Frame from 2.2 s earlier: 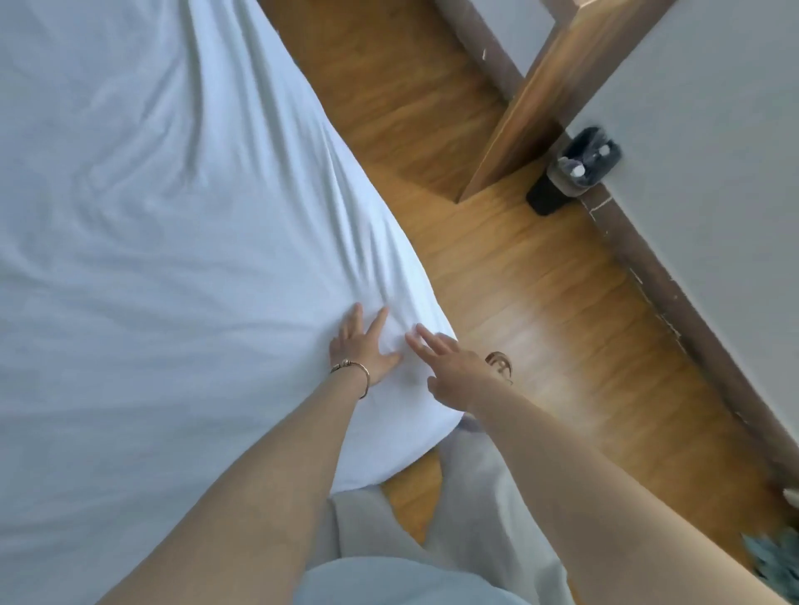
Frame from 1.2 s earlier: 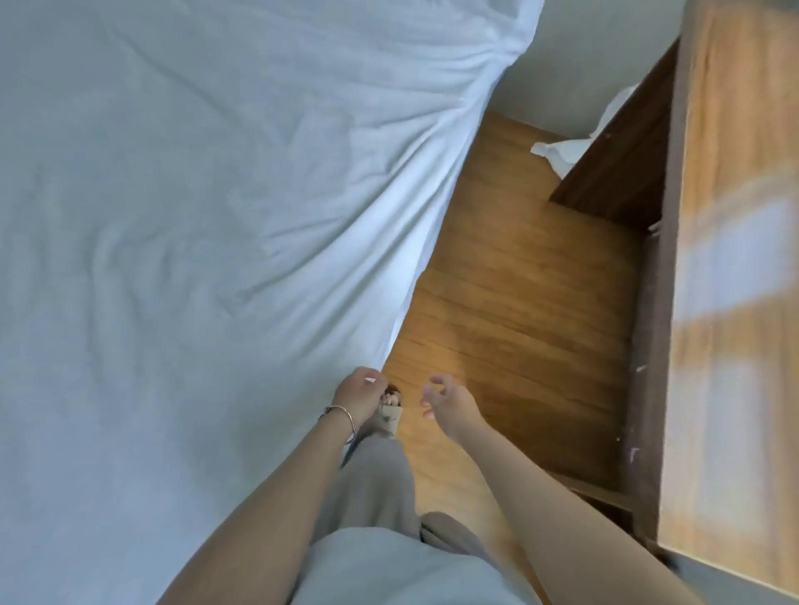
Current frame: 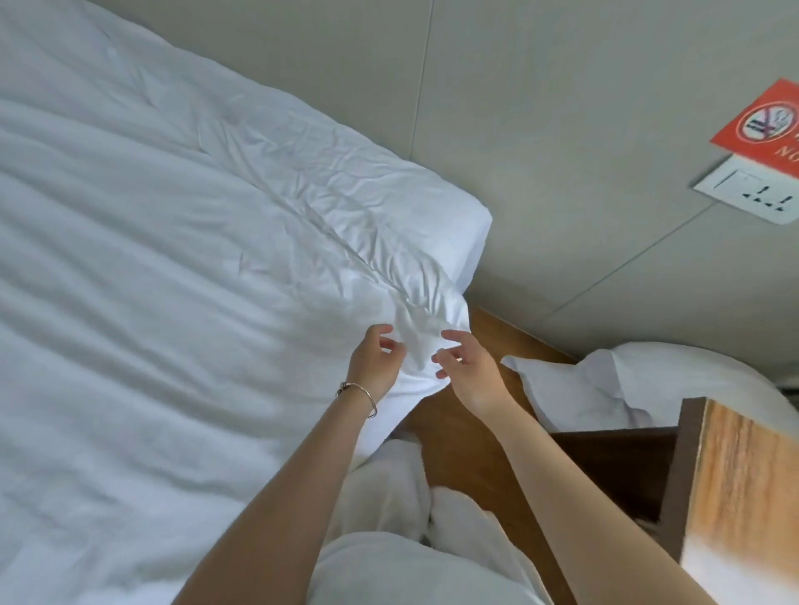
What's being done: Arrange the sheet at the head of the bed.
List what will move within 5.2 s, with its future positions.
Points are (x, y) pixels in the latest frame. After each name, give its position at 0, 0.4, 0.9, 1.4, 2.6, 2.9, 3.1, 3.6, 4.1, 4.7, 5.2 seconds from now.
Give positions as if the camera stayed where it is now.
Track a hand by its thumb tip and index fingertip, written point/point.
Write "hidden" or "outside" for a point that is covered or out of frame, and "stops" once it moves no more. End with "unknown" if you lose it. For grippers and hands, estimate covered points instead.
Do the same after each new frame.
white bed sheet: (187, 287) (243, 234) (328, 219) (336, 216) (331, 199) (345, 198) (340, 202) (363, 190) (391, 197) (350, 196) (349, 201)
left hand: (400, 344)/(391, 328) (406, 262)/(387, 260) (445, 229)/(435, 223) (447, 273)/(425, 252) (440, 283)/(454, 263) (443, 290)/(467, 277) (451, 285)/(471, 281) (500, 194)/(493, 192) (525, 193)/(512, 205) (417, 191)/(421, 176) (403, 155)/(413, 144)
right hand: (439, 349)/(441, 333) (413, 277)/(433, 251) (456, 240)/(453, 243) (445, 244)/(457, 245) (480, 231)/(479, 219) (483, 227)/(491, 220) (488, 265)/(497, 253) (501, 224)/(495, 243) (515, 279)/(517, 284) (494, 223)/(499, 214) (460, 182)/(461, 182)

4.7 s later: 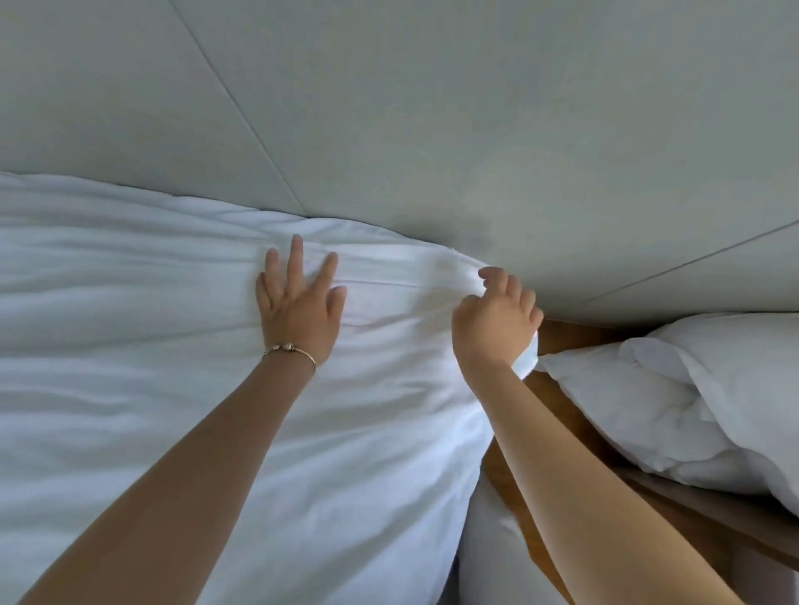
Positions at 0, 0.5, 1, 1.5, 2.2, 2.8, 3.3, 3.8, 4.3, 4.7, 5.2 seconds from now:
white bed sheet: (225, 368) (228, 363) (241, 371) (257, 340) (166, 362) (45, 367) (8, 332) (80, 315) outside outside outside
left hand: (334, 289)/(332, 256) (287, 237)/(295, 207) (313, 330)/(295, 295) (322, 175)/(279, 191) (307, 283)/(260, 250) (13, 243)/outside outside (71, 193)/(48, 181) outside outside outside
right hand: (480, 302)/(481, 274) (398, 242)/(400, 238) (370, 334)/(421, 286) (420, 212)/(444, 211) (370, 293)/(371, 252) (84, 232)/(82, 205) (60, 199)/(57, 193) (90, 220)/(95, 198) outside outside outside

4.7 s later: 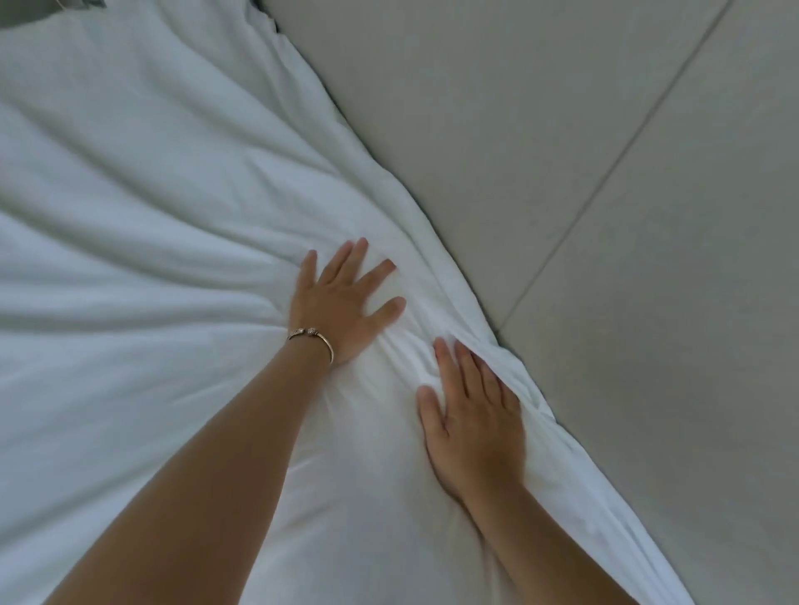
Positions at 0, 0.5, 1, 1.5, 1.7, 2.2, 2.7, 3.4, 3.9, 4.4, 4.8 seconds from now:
white bed sheet: (237, 324) (230, 264) (215, 254) (218, 242) (216, 236) (218, 250) (248, 323) outside outside outside outside
left hand: (401, 299)/(393, 257) (335, 226)/(347, 207) (357, 217)/(299, 176) (371, 231)/(295, 170) (373, 229)/(294, 169) (382, 249)/(310, 177) (381, 245)/(367, 217) (388, 507)/(339, 439) outside unknown
right hand: (427, 389)/(443, 338) (386, 214)/(383, 199) (334, 171)/(336, 169) (340, 151)/(351, 145) (372, 140)/(362, 124) (359, 216)/(349, 196) (402, 309)/(407, 267) outside/(513, 546) outside unknown

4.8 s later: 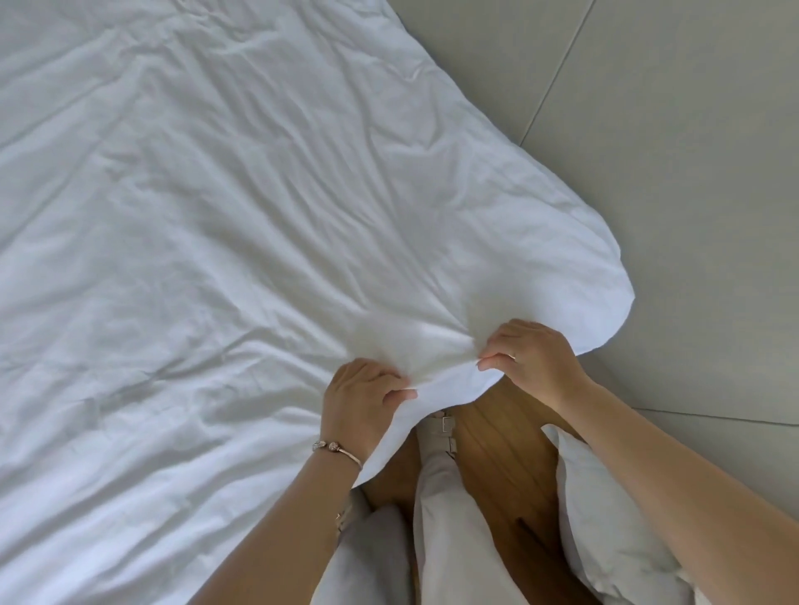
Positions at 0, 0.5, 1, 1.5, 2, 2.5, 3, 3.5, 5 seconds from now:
white bed sheet: (250, 250) (249, 254) (250, 238) (245, 292) (127, 357) (62, 401) (46, 392) outside outside
left hand: (410, 385)/(403, 390) (405, 412)/(401, 415) (404, 414)/(404, 424) (366, 497)/(386, 446) outside/(154, 597) outside outside outside outside
right hand: (481, 360)/(484, 367) (481, 388)/(487, 377) (498, 403)/(485, 397) (428, 404)/(429, 404) (255, 564)/(235, 537) (242, 556)/(216, 570) (244, 604)/outside outside outside

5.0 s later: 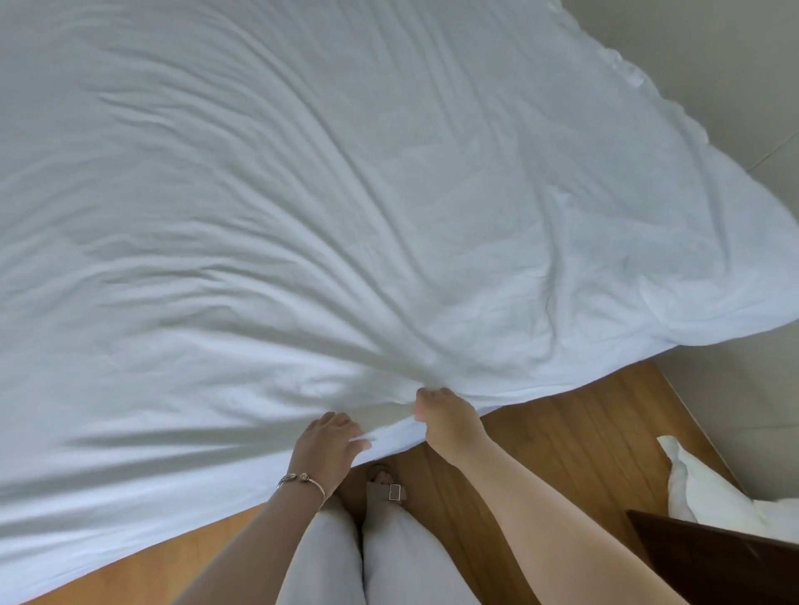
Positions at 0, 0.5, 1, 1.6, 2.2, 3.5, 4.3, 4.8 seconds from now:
white bed sheet: (337, 237) (344, 238) (303, 260) (112, 324) (31, 360) outside outside (373, 289)
left hand: (366, 435)/(362, 437) (370, 489)/(377, 472) (252, 523)/(276, 474) (57, 539)/(56, 522) (0, 558)/(8, 554) outside outside outside
right hand: (436, 414)/(425, 407) (437, 479)/(413, 460) (385, 447)/(373, 437) (117, 542)/(124, 499) (51, 535)/(58, 541) outside outside outside

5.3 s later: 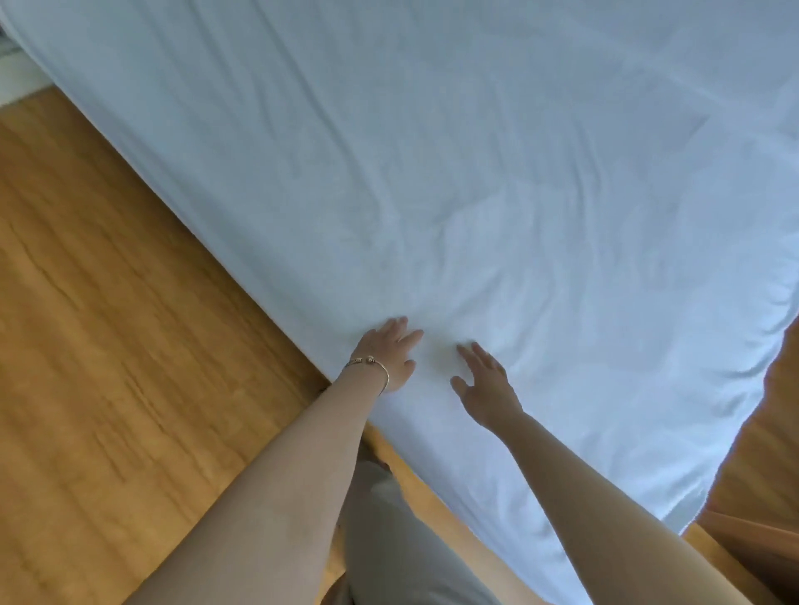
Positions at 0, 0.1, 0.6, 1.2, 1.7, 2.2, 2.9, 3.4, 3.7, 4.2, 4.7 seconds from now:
white bed sheet: (462, 231) (462, 231) (462, 231) (462, 231) (462, 231) outside outside outside outside outside outside
left hand: (409, 355)/(418, 325) (381, 316)/(391, 291) (251, 193)/(253, 169) (108, 57)/(123, 45) outside outside outside outside outside outside outside
right hand: (455, 378)/(461, 344) (430, 333)/(439, 306) (277, 218)/(280, 194) (148, 83)/(170, 71) outside outside outside outside outside outside outside

